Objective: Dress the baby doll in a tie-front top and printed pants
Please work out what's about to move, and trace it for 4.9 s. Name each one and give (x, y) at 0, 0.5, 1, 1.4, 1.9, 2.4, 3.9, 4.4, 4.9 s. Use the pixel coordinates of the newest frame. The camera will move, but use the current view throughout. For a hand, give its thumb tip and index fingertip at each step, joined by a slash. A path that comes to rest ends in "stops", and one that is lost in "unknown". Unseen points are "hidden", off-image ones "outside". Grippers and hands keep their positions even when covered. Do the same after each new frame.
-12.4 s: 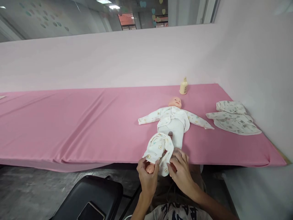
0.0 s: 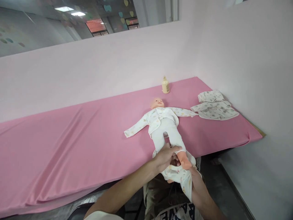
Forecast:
white printed baby pants: (181, 175) (187, 180) (183, 171) (184, 171) (184, 171) (175, 159) (171, 151) (172, 156) (172, 158)
left hand: (183, 148)/(178, 148) (182, 148)/(178, 144) (180, 155)/(177, 145) (180, 175)/(182, 164) (177, 169)/(179, 165) (168, 142)/(169, 143) (174, 165)/(178, 155) (156, 157)/(159, 154) (155, 151)/(156, 148)
right hand: (182, 162)/(180, 160) (193, 170)/(184, 166) (184, 160)/(177, 159) (184, 160)/(177, 157) unknown

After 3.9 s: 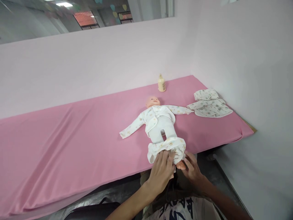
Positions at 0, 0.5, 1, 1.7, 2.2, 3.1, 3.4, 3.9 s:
white printed baby pants: (168, 150) (169, 155) stops
left hand: (171, 164)/(175, 154) (154, 156)/(157, 153) (152, 150)/(152, 148) (148, 146)/(148, 147) (152, 147)/(151, 152) (157, 145)/(155, 148) (160, 143)/(157, 147) (152, 139)/(151, 144)
right hand: (182, 164)/(182, 160) (186, 153)/(179, 141) (180, 146)/(178, 145) (178, 135)/(178, 138) (177, 132)/(176, 133) (176, 133)/(177, 134) (171, 136)/(175, 134) (172, 125)/(177, 130)

